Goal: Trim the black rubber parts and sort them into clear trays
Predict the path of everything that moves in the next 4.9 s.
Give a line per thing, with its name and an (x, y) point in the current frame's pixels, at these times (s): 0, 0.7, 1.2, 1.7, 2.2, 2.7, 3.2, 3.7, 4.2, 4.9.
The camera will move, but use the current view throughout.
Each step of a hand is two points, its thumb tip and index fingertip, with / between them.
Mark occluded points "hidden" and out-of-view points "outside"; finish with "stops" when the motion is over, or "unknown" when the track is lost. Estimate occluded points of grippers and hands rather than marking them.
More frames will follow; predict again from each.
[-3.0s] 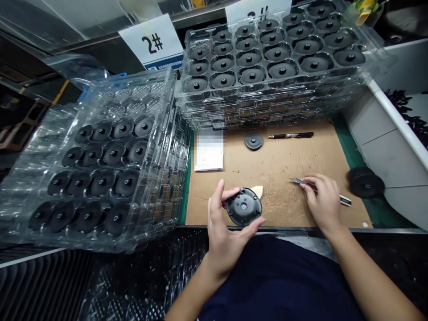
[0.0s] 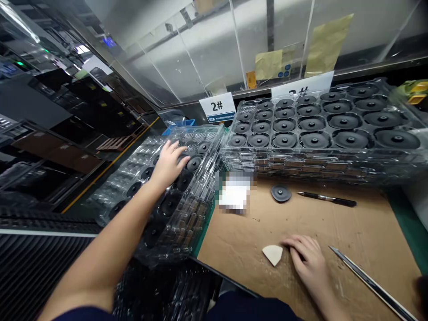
black oval rubber part: hidden hidden hidden outside (249, 272) (237, 256) (245, 276) (273, 303) (266, 282) (258, 260)
cream wedge-shaped sponge: (273, 254) (273, 254) (273, 254) (273, 254) (273, 254) (272, 256) (272, 262) (270, 272) (280, 276) (290, 281)
right hand: (293, 247)/(284, 245) (304, 257)/(299, 252) unknown

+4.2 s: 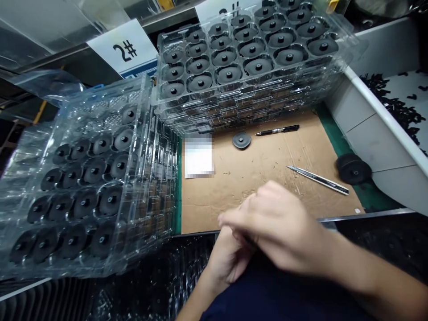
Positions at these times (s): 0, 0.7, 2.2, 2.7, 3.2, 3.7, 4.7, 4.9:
black oval rubber part: (244, 218) (234, 206) (232, 230) (233, 220) (230, 219) (221, 208) (237, 213) (230, 214)
cream wedge-shaped sponge: (253, 207) (262, 207) hidden (244, 232) (236, 241) (263, 197) (253, 213) (242, 234)
right hand: (253, 216)/(233, 212) (260, 204)/(255, 201) (240, 227)/(224, 218) (250, 235)/(236, 228) (249, 235)/(233, 228) (262, 199)/(257, 192) (258, 224)/(244, 215) (253, 231)/(237, 221)

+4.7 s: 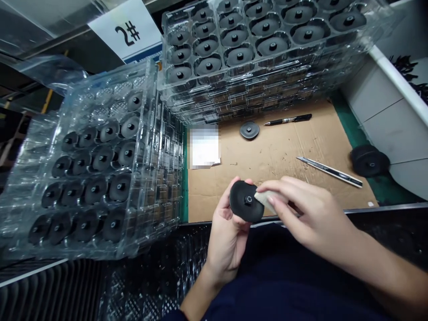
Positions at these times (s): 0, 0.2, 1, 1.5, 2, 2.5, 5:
black oval rubber part: (247, 202) (240, 202) (237, 197) (238, 214) (247, 217) (255, 221) hidden
cream wedge-shaped sponge: (267, 200) (256, 220) (280, 199) (234, 209) (240, 224) (268, 188) (231, 190)
left hand: (251, 211)/(235, 182) (249, 211)/(232, 182) (234, 204)/(228, 181) (253, 217)/(229, 187) unknown
right hand: (271, 211)/(256, 202) (267, 218)/(250, 207) (276, 200)/(267, 191) (252, 211)/(235, 198) (257, 223)/(232, 225) (282, 189)/(260, 189) (262, 209)/(241, 192)

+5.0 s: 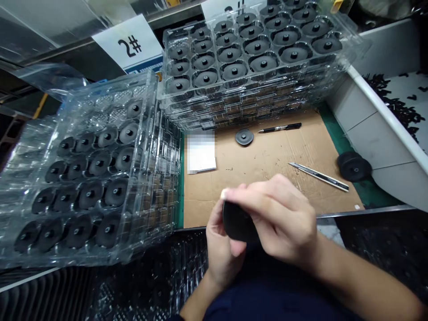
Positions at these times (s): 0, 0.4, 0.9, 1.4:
black oval rubber part: hidden (232, 213) (231, 214) (249, 240)
cream wedge-shaped sponge: (225, 193) (275, 203) (273, 227) (227, 218)
right hand: (253, 211)/(234, 195) (277, 208)/(265, 196) (272, 223)/(261, 224) (238, 226)/(222, 228)

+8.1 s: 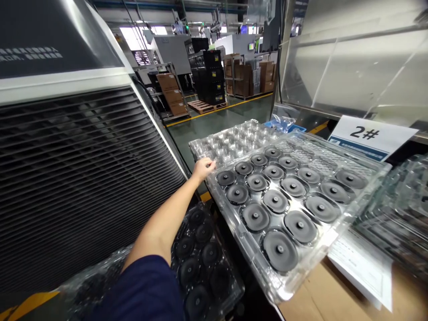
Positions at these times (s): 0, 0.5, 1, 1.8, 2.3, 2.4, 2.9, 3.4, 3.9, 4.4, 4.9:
empty clear plastic tray: (231, 143) (253, 113) (343, 53) outside outside outside outside outside outside stops
left hand: (217, 163)/(217, 159) (215, 134)/(212, 135) (251, 105)/(243, 108) outside outside outside outside outside outside outside outside

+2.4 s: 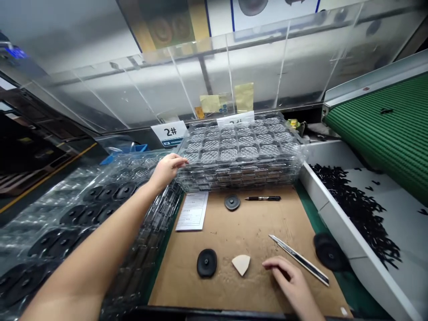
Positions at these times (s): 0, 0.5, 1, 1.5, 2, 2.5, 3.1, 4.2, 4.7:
black oval rubber part: (207, 263) (207, 263) (207, 263) (207, 263) (225, 290) (216, 284) (206, 272) (211, 278) (216, 309)
left hand: (181, 164)/(187, 163) (183, 163)/(187, 160) (180, 172)/(185, 162) (195, 291)/(188, 261) (217, 318)/(208, 255) (194, 295)/(198, 258) (182, 268)/(196, 254) (199, 289)/(209, 257) (205, 297)/(213, 284)
right hand: (274, 265)/(264, 268) (275, 269)/(265, 270) (275, 271)/(267, 273) (236, 271)/(228, 273) (229, 271)/(225, 277) (217, 268)/(211, 295) (234, 272)/(234, 263) (200, 293)/(188, 282) (205, 279)/(193, 275)

